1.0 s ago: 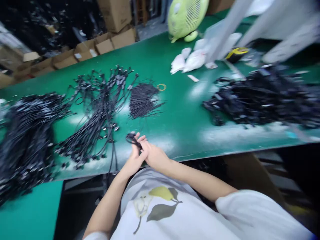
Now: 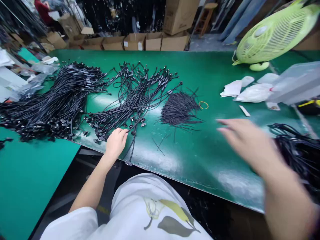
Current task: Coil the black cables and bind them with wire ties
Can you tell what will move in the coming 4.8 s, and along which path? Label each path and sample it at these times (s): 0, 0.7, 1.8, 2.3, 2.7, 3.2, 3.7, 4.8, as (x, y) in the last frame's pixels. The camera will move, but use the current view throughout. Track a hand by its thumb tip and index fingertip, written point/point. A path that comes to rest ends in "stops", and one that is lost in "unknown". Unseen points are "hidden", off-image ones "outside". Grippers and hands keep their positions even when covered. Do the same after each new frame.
black cable: hidden (132, 98) (163, 144) (159, 142) (156, 148) (159, 158) (165, 159) (172, 169)
left hand: (127, 133)/(129, 130) (94, 129)/(97, 127) (160, 148)/(163, 152) (153, 138)/(158, 152) (152, 148)/(151, 160) (159, 168)/(161, 162) (170, 177)/(171, 176) (174, 166)/(173, 170)
right hand: (205, 135)/(197, 125) (178, 97)/(179, 100) (163, 158)/(167, 162) (173, 131)/(170, 140) (154, 145)/(150, 139) (156, 144)/(151, 148) (156, 151)/(158, 152) (169, 131)/(167, 139)

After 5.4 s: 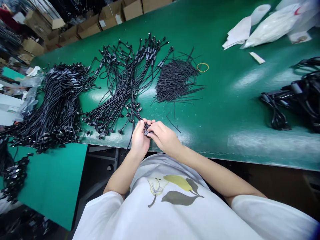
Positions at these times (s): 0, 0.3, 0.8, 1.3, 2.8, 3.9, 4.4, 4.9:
black cable: (146, 128) (145, 129) (146, 119) (167, 132) (158, 133) (165, 136) (164, 123) (166, 122)
black wire tie: (173, 125) (173, 125) hidden hidden (185, 125) hidden hidden hidden
left hand: (144, 120)/(146, 122) (143, 119)/(145, 122) (150, 123)/(153, 129) (167, 134)/(170, 139) (159, 135)/(162, 136) (160, 137)/(157, 125) (160, 127)/(161, 118) (158, 133)/(170, 133)
right hand: (149, 134)/(146, 133) (149, 138)/(144, 132) (153, 130)/(156, 121) (165, 117)/(167, 120) (191, 127)/(191, 128) (165, 141)/(164, 140) (163, 129)/(163, 130) (169, 125)/(170, 132)

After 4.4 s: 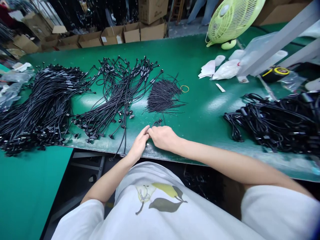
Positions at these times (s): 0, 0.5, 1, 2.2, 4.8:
black cable: (153, 130) (155, 129) (148, 138) (151, 137) hidden
left hand: (150, 133)/(151, 125) (148, 138)/(158, 138) (145, 133)/(155, 143) (153, 142)/(152, 128) (125, 128)/(125, 124)
right hand: (152, 135)/(152, 135) (157, 130)/(158, 138) (153, 136)/(154, 142) (156, 141)/(156, 137) (195, 113)/(184, 110)

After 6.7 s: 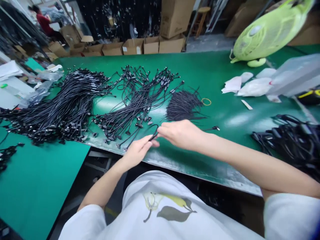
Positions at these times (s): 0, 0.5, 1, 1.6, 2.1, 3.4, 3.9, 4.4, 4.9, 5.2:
black cable: (156, 132) (150, 120) (171, 136) (169, 137) (173, 142) (174, 157) (176, 157) (176, 146) (168, 130) (174, 133)
black wire tie: hidden hidden hidden hidden hidden hidden hidden hidden (198, 111) (171, 137)
left hand: (150, 140)/(155, 137) (130, 120)/(135, 120) (168, 141)/(170, 145) (161, 135)/(163, 145) (179, 155)/(179, 149) (177, 158)/(171, 163) (179, 158)/(173, 165) (177, 146)/(173, 153) (170, 132)/(170, 136) (175, 135)/(176, 137)
right hand: (159, 136)/(163, 137) (184, 141)/(183, 143) (175, 133)/(177, 141) (181, 124)/(178, 137) (172, 133)/(174, 133) (177, 159)/(180, 160) (179, 160)/(181, 161) (181, 136)/(182, 137) (201, 113)/(199, 112) (177, 142)/(176, 144)

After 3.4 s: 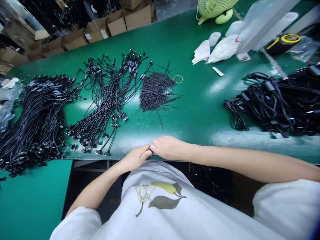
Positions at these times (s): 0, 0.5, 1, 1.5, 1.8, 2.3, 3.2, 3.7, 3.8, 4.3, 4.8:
black cable: (150, 150) (151, 150) (149, 140) (136, 126) (142, 128) (135, 141) (139, 134) (133, 131) (134, 139) (140, 141) (139, 147)
black wire tie: hidden hidden hidden (167, 95) (142, 131) hidden hidden hidden hidden hidden hidden
left hand: (152, 151)/(149, 157) (152, 152)/(149, 159) (148, 139)/(148, 146) (136, 129)/(140, 131) (142, 131)/(147, 130) (140, 141)/(141, 144) (139, 133)/(144, 129) (140, 139)/(145, 138) (140, 139)/(144, 137) (140, 145)/(144, 150) (139, 149)/(142, 133)
right hand: (153, 151)/(157, 150) (154, 152)/(157, 152) (151, 127)/(154, 128) (170, 96)/(168, 95) (148, 136)/(148, 138) (141, 144)/(142, 142) (139, 133)/(142, 135) (143, 134)/(144, 138) (143, 138)/(143, 140) (143, 139)/(146, 145) (138, 147)/(145, 151)

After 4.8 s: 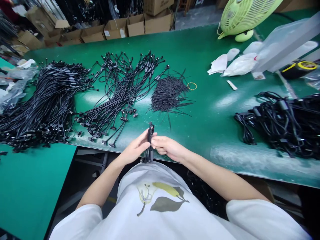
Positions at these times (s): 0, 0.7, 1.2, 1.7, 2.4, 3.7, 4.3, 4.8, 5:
black cable: (150, 142) (155, 135) (157, 140) (156, 141) (164, 128) hidden hidden hidden hidden
black cable: hidden hidden hidden hidden hidden hidden (84, 103) (141, 126) (129, 125)
left hand: (150, 143)/(153, 129) (164, 146)/(161, 133) (160, 148)/(162, 146) (156, 144)/(158, 135) (163, 127)/(157, 127) (117, 123)/(116, 117) (27, 153)/(37, 152) (133, 139)/(140, 139) (106, 132)/(113, 137)
right hand: (149, 141)/(154, 147) (161, 128)/(157, 119) (162, 130)/(156, 123) (160, 142)/(163, 140) (166, 130)/(166, 125) unknown

